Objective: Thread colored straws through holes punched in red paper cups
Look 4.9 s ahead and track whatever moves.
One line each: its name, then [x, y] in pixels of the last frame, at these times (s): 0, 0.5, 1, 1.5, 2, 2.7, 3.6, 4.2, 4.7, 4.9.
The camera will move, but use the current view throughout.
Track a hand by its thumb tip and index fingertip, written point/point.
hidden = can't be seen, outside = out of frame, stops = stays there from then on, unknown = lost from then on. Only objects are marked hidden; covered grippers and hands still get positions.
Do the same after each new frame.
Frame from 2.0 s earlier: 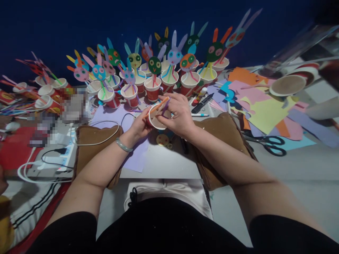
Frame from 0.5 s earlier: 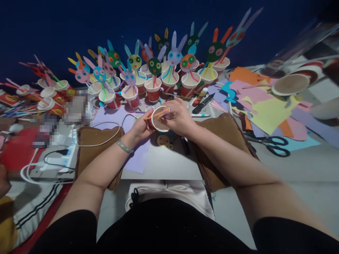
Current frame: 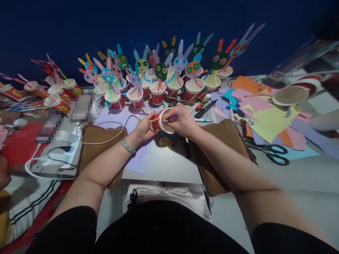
orange bendy straw: [165, 116] [163, 118] [158, 117] [156, 115] [156, 114] [156, 113] [158, 118] [167, 111] [175, 111] [179, 107]
purple bendy straw: [174, 114] [173, 116] [168, 116] [166, 113] [168, 111] [167, 110] [170, 116] [176, 110] [182, 109] [185, 108]
left hand: [156, 111]/[165, 109] [155, 111]/[163, 110] [154, 109]/[161, 108] [152, 107]/[162, 106] [152, 107]/[161, 107] [152, 106]/[162, 106] [152, 108]/[162, 108] [159, 109]/[166, 111] [159, 109]/[165, 112] [160, 113]/[164, 111]
right hand: [163, 120]/[164, 121] [161, 120]/[160, 121] [159, 119]/[159, 121] [160, 116]/[158, 118] [161, 116]/[160, 115] [159, 114]/[159, 118] [159, 117]/[159, 118] [163, 117]/[164, 109] [164, 118]/[165, 110] [163, 115]/[165, 110]

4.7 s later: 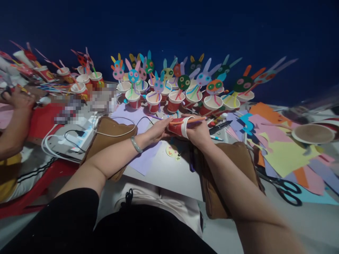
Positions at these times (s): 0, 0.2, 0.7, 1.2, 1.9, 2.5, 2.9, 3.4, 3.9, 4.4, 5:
red paper cup: [179, 127] [181, 125] [184, 124] [184, 124] [190, 122] [193, 124] stops
orange bendy straw: [190, 121] [195, 119] [198, 117] [197, 118] hidden hidden hidden hidden hidden hidden hidden
purple bendy straw: [198, 121] [201, 121] [205, 119] [204, 119] hidden hidden hidden hidden hidden hidden hidden
left hand: [174, 116]/[179, 120] [174, 121]/[179, 120] [178, 126]/[180, 124] [180, 123]/[180, 124] [178, 120]/[173, 122] [179, 124]/[175, 122] stops
right hand: [177, 126]/[180, 118] [178, 123]/[180, 119] [177, 124]/[179, 115] [177, 125]/[180, 116] [182, 121]/[183, 116] [185, 118]/[184, 117] [182, 119]/[182, 119] [182, 121]/[182, 119] [183, 120]/[184, 117] [183, 122]/[185, 117] [184, 122]/[185, 119]

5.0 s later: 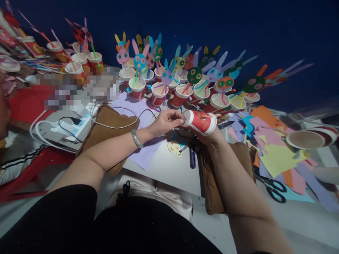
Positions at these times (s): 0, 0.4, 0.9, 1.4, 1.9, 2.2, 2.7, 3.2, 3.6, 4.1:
red paper cup: [200, 122] [199, 122] [202, 122] [201, 123] [201, 123] [201, 124] [199, 123] [194, 122] [188, 116] [195, 115]
orange bendy straw: hidden hidden hidden hidden hidden hidden hidden [216, 117] [204, 107] [195, 99]
purple bendy straw: hidden hidden hidden hidden hidden hidden hidden hidden [209, 108] [202, 106]
left hand: [187, 121]/[182, 120] [187, 119]/[180, 120] [189, 122]/[185, 119] [190, 124]/[185, 120] [189, 122]/[184, 119] [189, 124]/[186, 120] [185, 121]/[184, 120] [178, 120]/[178, 119] [183, 119]/[180, 116] [186, 128]/[184, 124]

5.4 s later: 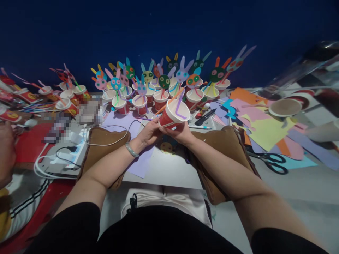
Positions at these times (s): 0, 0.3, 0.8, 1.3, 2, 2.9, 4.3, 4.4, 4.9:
red paper cup: [174, 115] [176, 113] [169, 115] [161, 109] [163, 110] [162, 110] [170, 117] stops
orange bendy straw: [169, 104] [171, 101] [169, 101] [157, 97] [159, 98] [158, 97] [172, 108] stops
purple bendy straw: [179, 107] [178, 104] [171, 105] [162, 98] [164, 100] [166, 100] [179, 114] stops
left hand: [164, 129]/[167, 118] [161, 123]/[162, 114] [170, 125]/[169, 114] [162, 118]/[161, 110] [163, 119]/[161, 111] [163, 118]/[161, 111] [169, 126]/[167, 119] stops
right hand: [157, 131]/[164, 117] [159, 127]/[166, 117] [156, 131]/[162, 116] [164, 121]/[168, 107] [174, 112]/[175, 111] [174, 111]/[176, 110] [180, 104]/[179, 103] [179, 105]/[179, 104] [178, 106]/[179, 107]

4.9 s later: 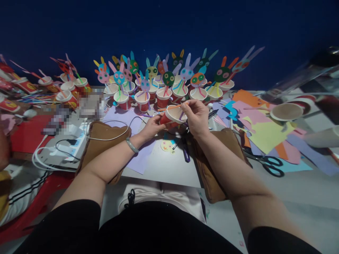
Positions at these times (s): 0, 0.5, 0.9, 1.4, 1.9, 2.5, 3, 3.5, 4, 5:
red paper cup: [174, 116] [174, 118] [175, 118] [174, 118] [166, 109] [167, 109] [167, 111] [170, 110] [160, 118] [159, 122]
orange bendy straw: [177, 107] [178, 108] [177, 110] [175, 110] [163, 97] [163, 97] [162, 100] [166, 98] [154, 112] [156, 117]
purple bendy straw: [182, 114] [182, 114] [181, 115] [181, 115] [170, 100] [170, 100] [169, 102] [172, 100] [160, 113] [162, 117]
left hand: [172, 125]/[169, 118] [173, 126]/[171, 119] [174, 128]/[172, 119] [173, 129]/[173, 118] [168, 120]/[164, 106] [168, 124]/[165, 104] [169, 127]/[166, 105] [156, 116]/[154, 107] [159, 109]/[152, 105] [162, 113]/[158, 113]
right hand: [182, 104]/[183, 105] [181, 105]/[181, 106] [180, 106]/[181, 103] [179, 106]/[178, 104] [185, 103]/[177, 103] [180, 107]/[177, 109] [180, 108]/[178, 109] [183, 105]/[181, 109] [169, 116]/[168, 117] [170, 115]/[171, 117]

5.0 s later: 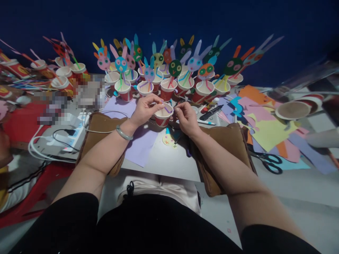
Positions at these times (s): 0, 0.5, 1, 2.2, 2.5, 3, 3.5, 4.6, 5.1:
red paper cup: [163, 114] [163, 117] [165, 117] [164, 119] [165, 119] [165, 122] stops
left hand: [167, 105]/[162, 105] [167, 104]/[164, 107] [169, 106]/[163, 107] [166, 105]/[165, 106] [167, 106]/[168, 106] [170, 110]/[169, 111] stops
right hand: [175, 107]/[175, 110] [174, 107]/[175, 109] [162, 122]/[166, 105] [162, 122]/[164, 112] [162, 120]/[165, 109] [168, 112]/[168, 113] [166, 114]/[166, 116] [168, 113]/[169, 116] [168, 113]/[168, 114]

